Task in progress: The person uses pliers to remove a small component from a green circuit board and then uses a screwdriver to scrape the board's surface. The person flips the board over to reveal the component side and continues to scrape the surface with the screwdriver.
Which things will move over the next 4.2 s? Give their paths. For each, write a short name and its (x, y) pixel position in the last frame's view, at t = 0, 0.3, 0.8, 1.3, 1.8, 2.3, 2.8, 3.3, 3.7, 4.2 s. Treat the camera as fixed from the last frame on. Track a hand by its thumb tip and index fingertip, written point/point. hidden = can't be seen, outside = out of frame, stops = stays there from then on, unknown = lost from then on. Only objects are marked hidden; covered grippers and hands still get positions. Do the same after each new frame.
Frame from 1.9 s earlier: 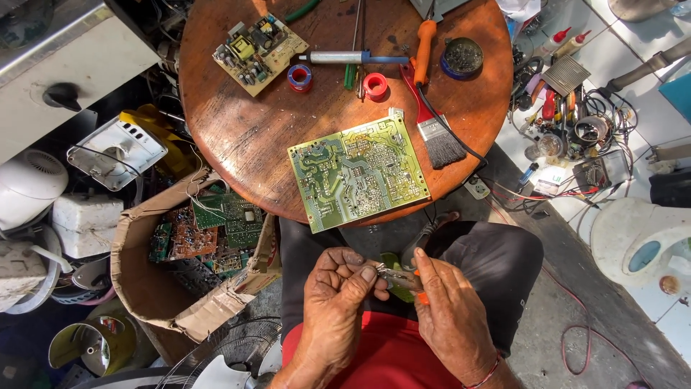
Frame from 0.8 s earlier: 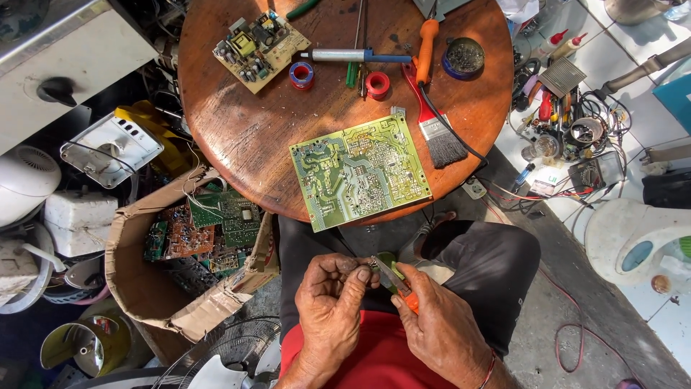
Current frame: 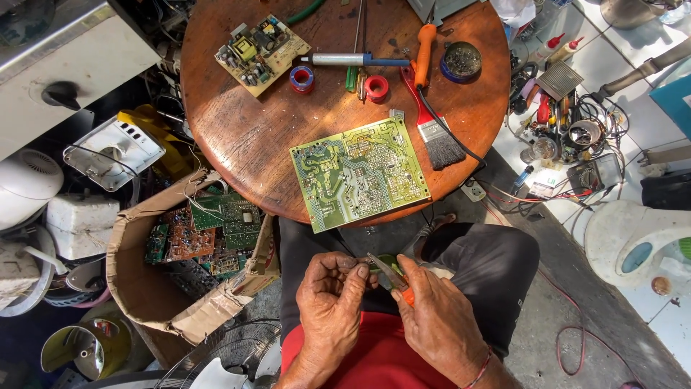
orange-handled pliers: (403, 290) (398, 289) (400, 290) (399, 294) (403, 293) (408, 294) (403, 297) (410, 290) (437, 276) (490, 276)
small electronic component with metal legs: (365, 264) (362, 265) (364, 263) (366, 265) (367, 263) (363, 261) (368, 262) (374, 262) (376, 250) (378, 227)
left hand: (363, 268)/(353, 268) (363, 273)/(352, 275) (363, 270)/(353, 272) (366, 274)/(354, 274) (366, 269)/(355, 271) (358, 266)/(347, 268) (362, 266)/(350, 266) (365, 261)/(373, 257) (369, 256)/(366, 247) (376, 241)/(368, 224)
right hand: (394, 297)/(402, 257) (386, 298)/(395, 262) (393, 292)/(405, 252) (393, 299)/(396, 268) (390, 301)/(400, 254) (394, 305)/(410, 256) (391, 306)/(399, 260) (403, 294)/(412, 251) (426, 283)/(436, 244) (479, 282)/(491, 259)

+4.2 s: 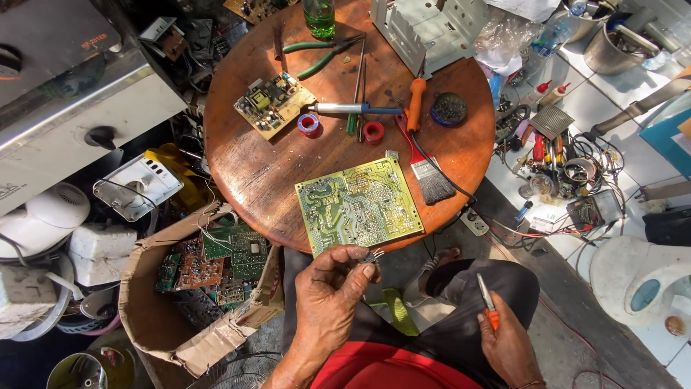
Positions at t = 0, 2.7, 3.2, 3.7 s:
orange-handled pliers: (490, 310) hidden hidden (518, 335)

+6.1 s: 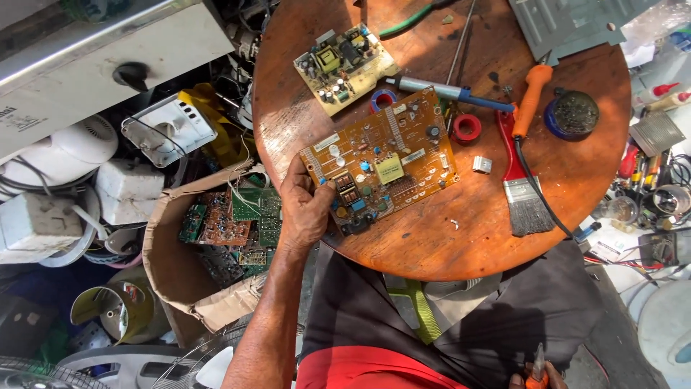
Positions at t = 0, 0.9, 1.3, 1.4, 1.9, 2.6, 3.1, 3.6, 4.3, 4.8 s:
green and brown circuit board: (381, 161) (383, 160) (389, 164) (398, 177) (406, 195) (415, 218) (416, 238) (442, 287) (428, 228) (432, 234)
orange-handled pliers: (537, 374) (535, 373) (532, 369) (532, 368) (530, 368) (531, 373) (530, 373) (531, 377) (530, 374) (571, 354)
left hand: (330, 180)/(326, 153) (336, 181)/(326, 151) (338, 188)/(331, 158) (343, 197)/(339, 169) (341, 207)/(338, 184) (346, 212)/(355, 187) (363, 228)/(365, 208) (378, 293)/(385, 284) (385, 282)/(376, 246) (392, 287)/(375, 245)
right hand: (519, 372)/(551, 364) (516, 371)/(548, 362) (515, 365)/(549, 361) (515, 367)/(549, 359) (511, 363)/(546, 356) (511, 369)/(545, 359) (510, 368)/(545, 358) (512, 372)/(545, 363) (511, 376)/(543, 361) (549, 353)/(584, 335)

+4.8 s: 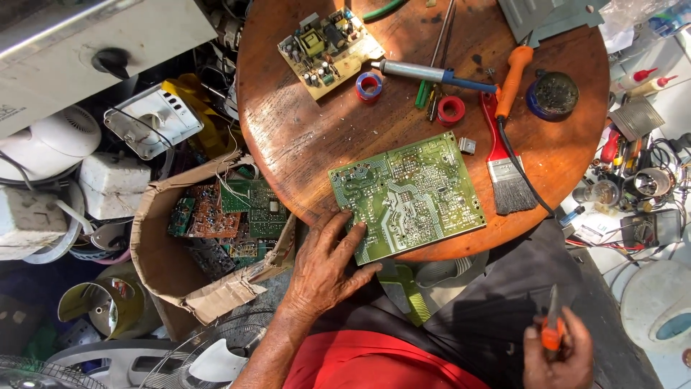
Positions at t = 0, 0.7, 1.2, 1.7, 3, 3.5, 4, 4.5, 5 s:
green and brown circuit board: (407, 198) (400, 197) (403, 197) (405, 190) (401, 184) stops
orange-handled pliers: (552, 327) (556, 177) (531, 158) (540, 168) stops
orange-handled soldering iron: (517, 69) (517, 69) (517, 69) (515, 69) (423, 303) (429, 299) (423, 295) stops
left hand: (378, 266)/(361, 226) (360, 257)/(354, 212) (368, 257)/(355, 208) (372, 256)/(349, 196) (345, 158)/(326, 163) (343, 162)/(336, 160) (342, 162)/(332, 168) stops
right hand: (532, 328)/(565, 309) (550, 191)/(561, 166) (545, 145)/(557, 118) (519, 94)/(496, 80) (425, 326)/(430, 301) (432, 320)/(441, 299) (425, 316)/(435, 296) (424, 316)/(432, 296) (422, 314)/(429, 293)

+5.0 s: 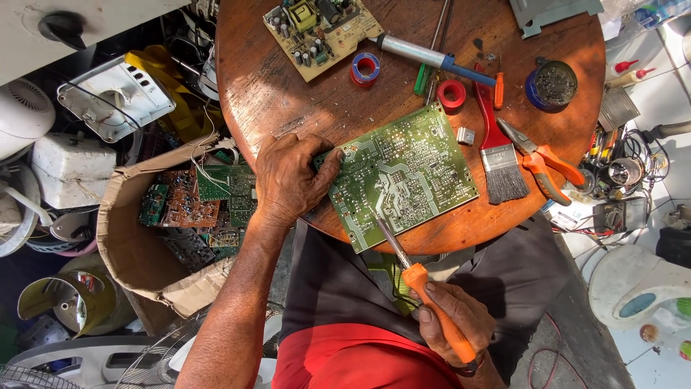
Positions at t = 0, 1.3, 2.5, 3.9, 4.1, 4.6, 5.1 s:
orange-handled soldering iron: (422, 289) (432, 277) (421, 293) (422, 298) (423, 299) (418, 298) (417, 291)
left hand: (338, 153)/(326, 155) (338, 151)/(325, 154) (335, 158)/(323, 161) (335, 172)/(328, 172) (335, 171)/(328, 172) (333, 171)/(329, 174) (328, 171)/(328, 170)
right hand: (421, 309)/(428, 287) (439, 296)/(444, 274) (418, 310)/(430, 291) (415, 311)/(426, 298) (415, 310)/(425, 298) (407, 307)/(417, 298) (406, 304)/(418, 290)

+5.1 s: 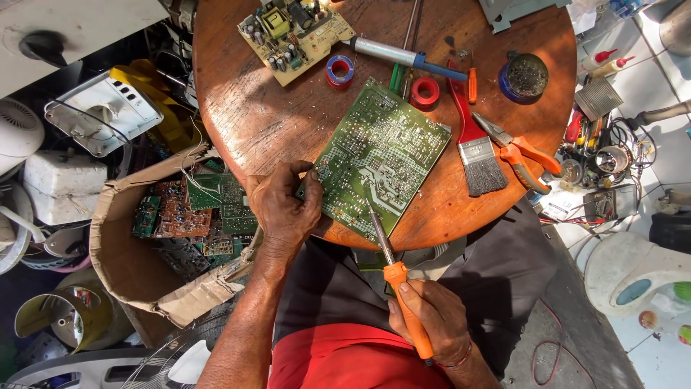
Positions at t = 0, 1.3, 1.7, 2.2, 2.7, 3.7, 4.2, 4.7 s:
orange-handled soldering iron: (401, 286) (413, 282) (417, 285) (418, 281) (430, 269) (436, 262) stops
right hand: (392, 300)/(401, 286) (409, 300)/(419, 285) (416, 300)/(423, 284) (418, 294)/(424, 277) (435, 285)/(435, 270) (440, 278)/(439, 264) stops

